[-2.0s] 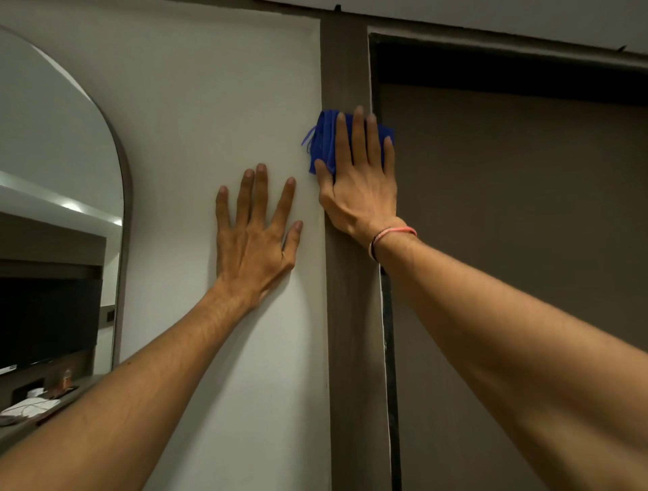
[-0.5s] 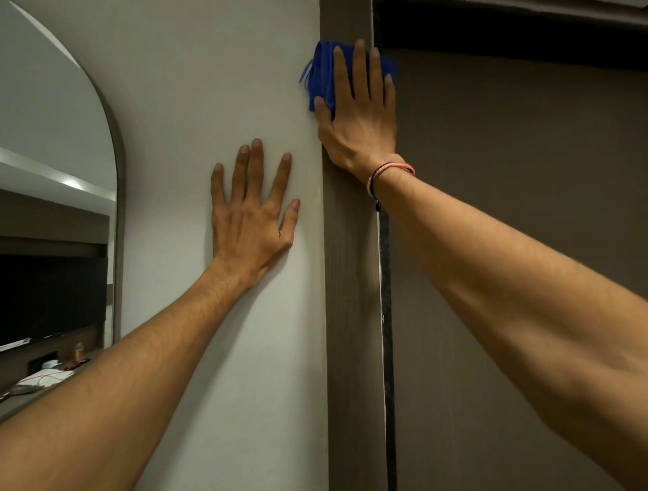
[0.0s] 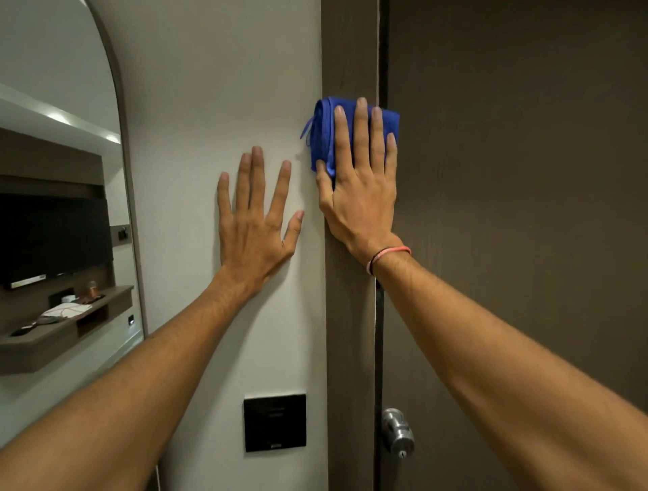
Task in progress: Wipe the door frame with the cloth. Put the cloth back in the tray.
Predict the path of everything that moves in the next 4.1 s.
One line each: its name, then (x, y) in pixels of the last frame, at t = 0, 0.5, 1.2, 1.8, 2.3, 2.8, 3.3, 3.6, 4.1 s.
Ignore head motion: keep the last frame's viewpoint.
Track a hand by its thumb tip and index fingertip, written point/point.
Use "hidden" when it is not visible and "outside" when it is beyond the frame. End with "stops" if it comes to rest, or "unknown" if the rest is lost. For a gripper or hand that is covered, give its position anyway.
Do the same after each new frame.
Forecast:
blue cloth: (353, 137) (354, 302) (354, 315) (352, 171) (352, 119) (356, 184) (477, 211) outside outside
left hand: (300, 210)/(277, 161) (296, 306)/(279, 264) (293, 319)/(278, 278) (295, 306)/(279, 264) (293, 196)/(272, 149) (328, 180)/(318, 161) (448, 196)/(436, 194) outside outside
right hand: (324, 165)/(346, 119) (328, 319)/(349, 281) (327, 339)/(348, 299) (325, 189)/(347, 146) (313, 137)/(349, 91) (353, 176)/(390, 141) (475, 195)/(503, 192) outside outside

